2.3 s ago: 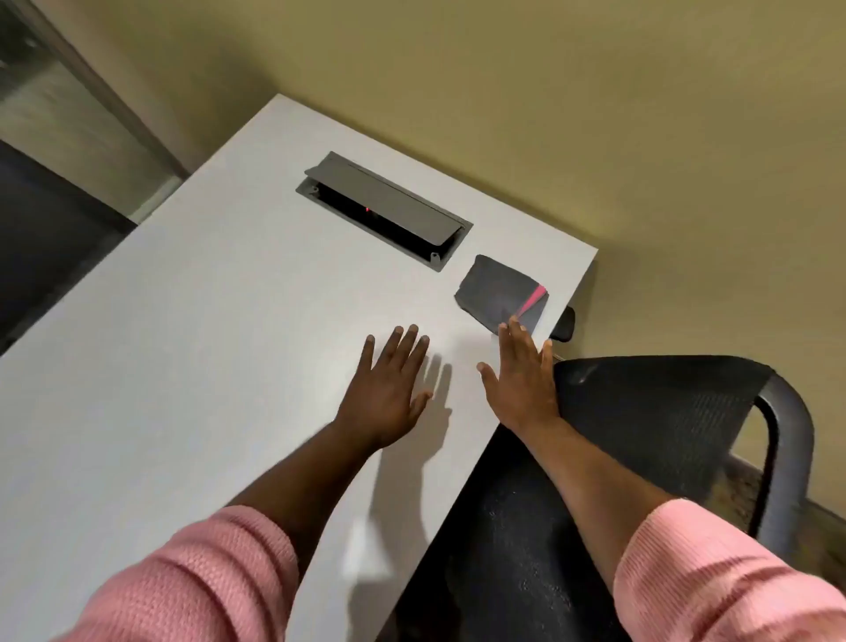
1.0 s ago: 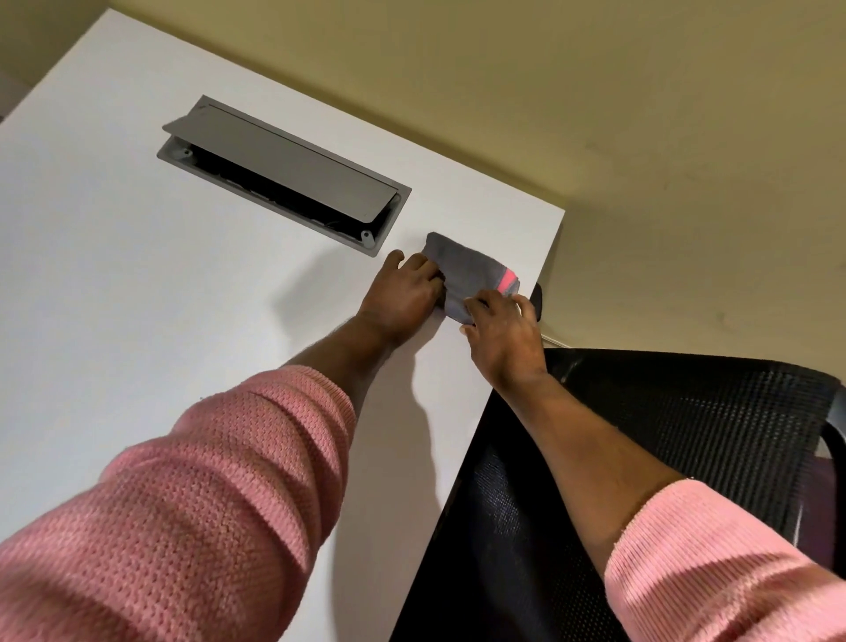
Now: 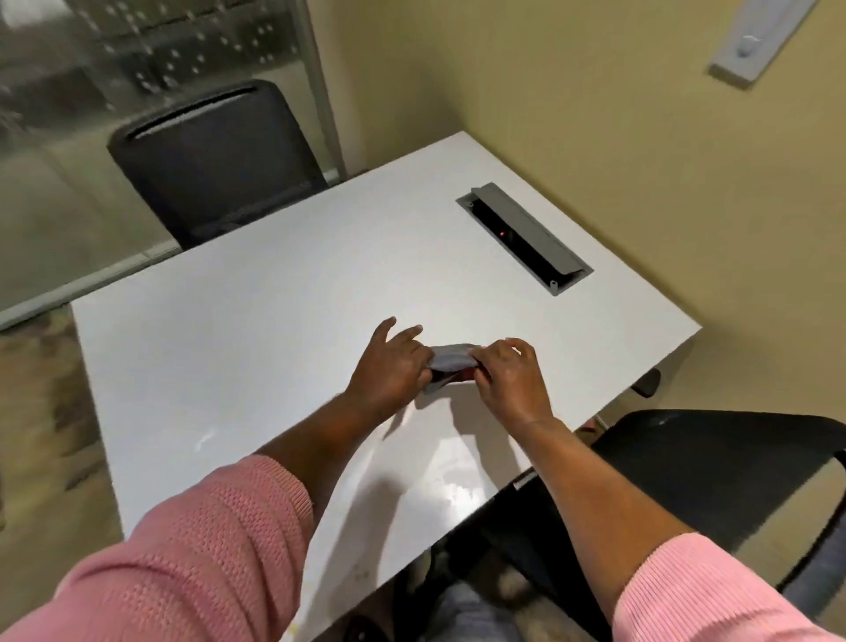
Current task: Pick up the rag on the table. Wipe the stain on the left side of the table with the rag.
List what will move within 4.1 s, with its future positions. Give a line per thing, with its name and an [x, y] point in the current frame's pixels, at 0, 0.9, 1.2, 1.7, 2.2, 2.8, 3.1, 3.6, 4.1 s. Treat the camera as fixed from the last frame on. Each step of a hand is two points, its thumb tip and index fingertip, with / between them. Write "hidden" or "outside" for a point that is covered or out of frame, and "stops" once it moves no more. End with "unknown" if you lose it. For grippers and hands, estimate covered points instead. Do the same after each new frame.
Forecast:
gray rag with pink stripe: [452, 363] outside [225, 641] [259, 635] [268, 602] [295, 625] [273, 599] [316, 603] [345, 599]
left hand: [410, 378]/[412, 371] outside outside outside/[258, 610] [316, 582]/[272, 559] [328, 602]/[296, 578] [305, 569]/[269, 551] [344, 568]/[301, 557] [372, 567]/[338, 542]
right hand: [477, 376]/[471, 358] [272, 589]/[253, 588] [293, 612]/[275, 610] [328, 576]/[309, 547] [331, 529]/[312, 498] [333, 529]/[312, 498] [338, 517]/[314, 491] [357, 514]/[334, 485] [361, 511]/[336, 486]

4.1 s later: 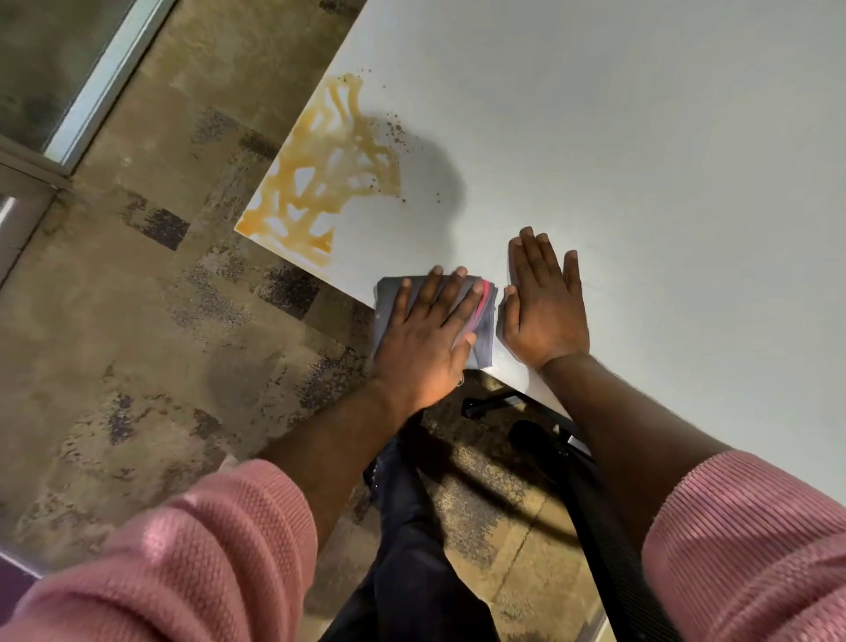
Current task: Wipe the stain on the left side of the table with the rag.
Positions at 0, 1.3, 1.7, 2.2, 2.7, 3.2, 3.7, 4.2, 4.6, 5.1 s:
gray rag with pink stripe: [434, 323] [378, 242] [416, 264] [405, 259] [410, 169] [401, 172] [410, 190] [419, 114] [411, 107] [418, 113]
left hand: [466, 334]/[472, 280] [411, 247]/[409, 199] [445, 265]/[454, 215] [432, 265]/[440, 213] [432, 185]/[438, 134] [425, 177]/[436, 134] [435, 200]/[442, 153] [438, 109]/[432, 68] [424, 226]/[401, 179] [428, 256]/[400, 214]
right hand: [514, 289]/[523, 242] [516, 290]/[523, 242] [515, 291]/[522, 243] [516, 286]/[521, 242] [515, 294]/[521, 249] [495, 171]/[502, 126] [495, 170]/[502, 130] [497, 168]/[504, 129] [467, 125]/[483, 85] [386, 117]/[410, 58]

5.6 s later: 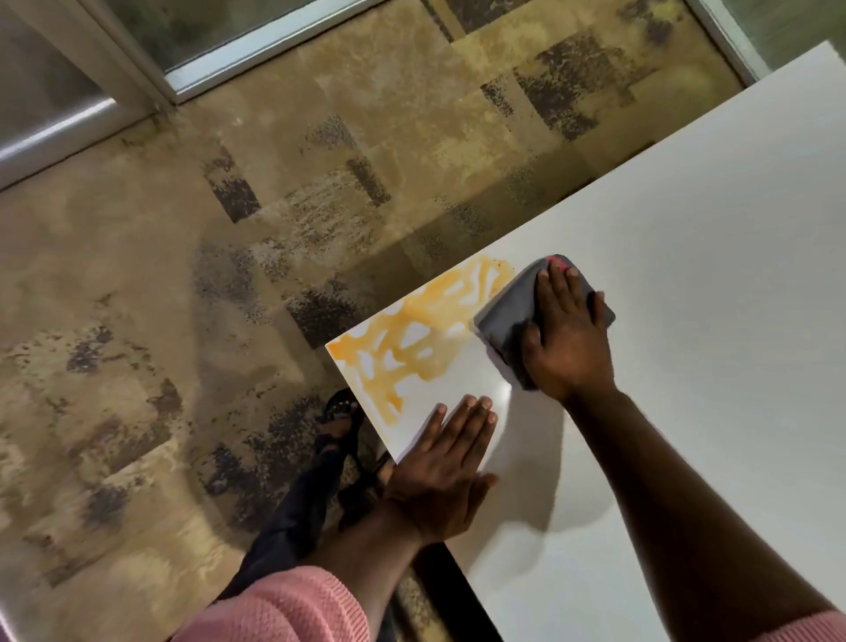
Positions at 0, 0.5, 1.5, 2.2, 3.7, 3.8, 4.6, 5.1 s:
gray rag with pink stripe: [545, 320] [557, 308] [518, 298] [456, 332] [444, 322] [430, 343] [385, 357] [406, 440]
left hand: [490, 471]/[486, 412] [490, 470]/[487, 412] [488, 471]/[486, 412] [488, 476]/[483, 425] [464, 331]/[458, 286] [452, 349]/[443, 303] [404, 359]/[389, 315] [439, 456]/[418, 404]
right hand: [524, 315]/[549, 269] [503, 307]/[547, 258] [472, 315]/[490, 255] [416, 362]/[421, 308] [514, 418]/[546, 375] stops

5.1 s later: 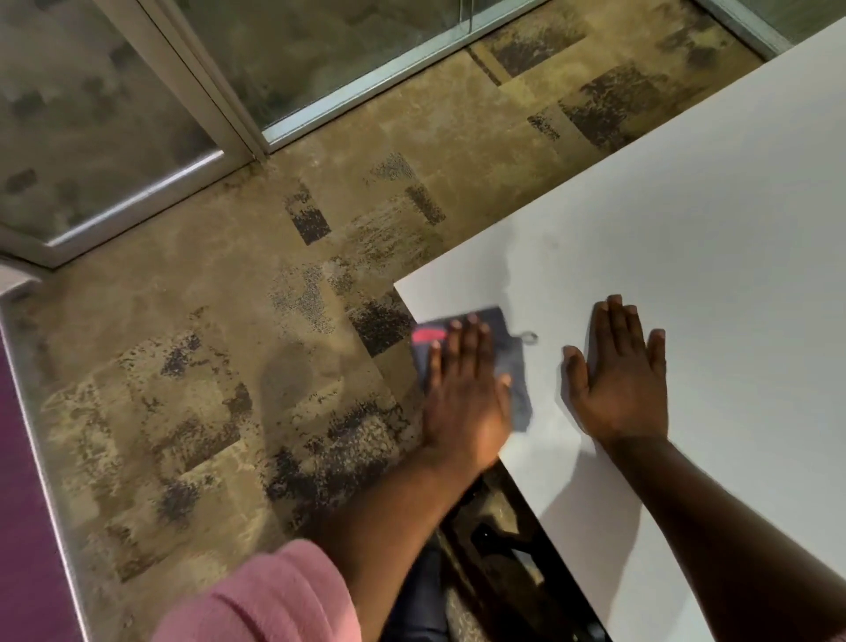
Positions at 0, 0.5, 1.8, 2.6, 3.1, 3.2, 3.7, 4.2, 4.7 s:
gray rag with pink stripe: [471, 373] [486, 368] [515, 234] [509, 241] [469, 265] [483, 254] [426, 293] [432, 293] [426, 299]
left hand: [505, 381]/[482, 335] [508, 373]/[508, 325] [538, 230]/[522, 201] [518, 218]/[503, 225] [471, 235]/[460, 242] [488, 226]/[476, 237] [427, 266]/[416, 282] [417, 285]/[407, 262] [407, 290]/[389, 271]
right hand: [582, 349]/[610, 308] [591, 353]/[610, 311] [555, 331]/[579, 290] [554, 328]/[580, 288] [553, 330]/[579, 286] [554, 329]/[581, 287] [535, 322]/[579, 285] stops

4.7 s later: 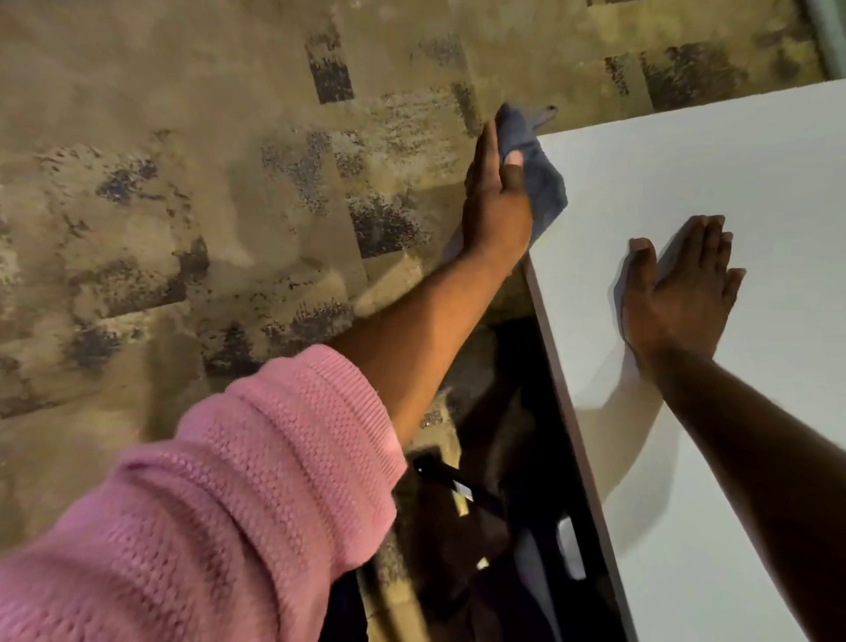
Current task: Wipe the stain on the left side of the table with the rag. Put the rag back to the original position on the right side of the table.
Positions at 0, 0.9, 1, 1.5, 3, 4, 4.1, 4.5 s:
gray rag with pink stripe: [522, 180] [593, 447] [596, 445] [546, 260] [710, 120] [724, 215] [722, 216] [710, 221]
left hand: [510, 157]/[487, 128] [609, 443]/[562, 391] [611, 442]/[566, 388] [551, 292]/[512, 252] [747, 108]/[763, 91] [706, 225]/[737, 195] [705, 223]/[733, 193] [683, 210]/[703, 189]
right hand: [651, 243]/[714, 220] [649, 243]/[712, 221] [649, 243]/[712, 220] [649, 244]/[711, 221] [681, 245]/[745, 215] [716, 235]/[743, 243] [730, 244]/[744, 250] [709, 255]/[735, 250]

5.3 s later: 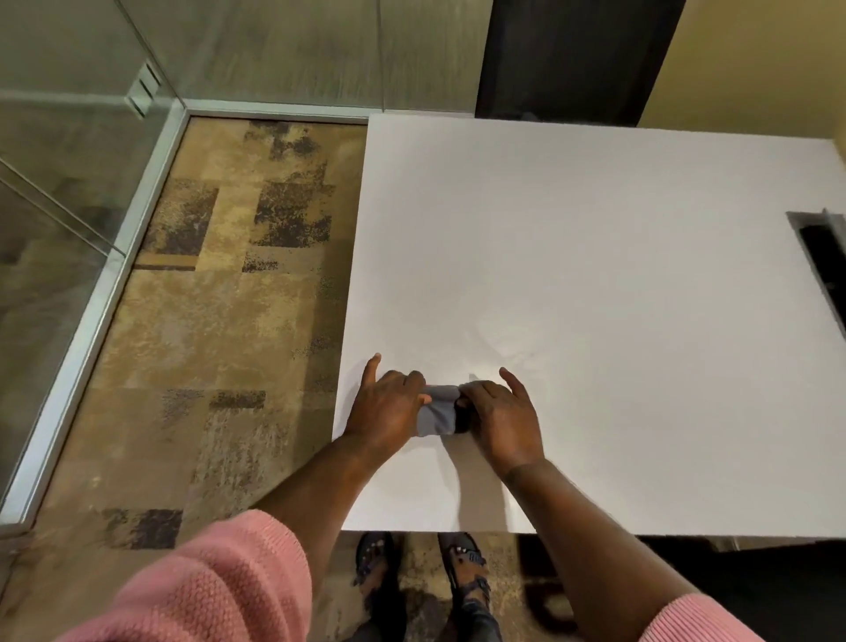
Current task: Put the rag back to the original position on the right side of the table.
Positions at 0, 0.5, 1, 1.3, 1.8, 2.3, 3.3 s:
gray rag with pink stripe: [442, 410] [575, 390] [788, 405] outside outside outside outside
left hand: [426, 394]/[420, 388] [548, 375]/[554, 367] [776, 381]/[785, 368] outside outside outside outside
right hand: [481, 412]/[471, 400] [636, 412]/[632, 368] outside outside outside outside outside

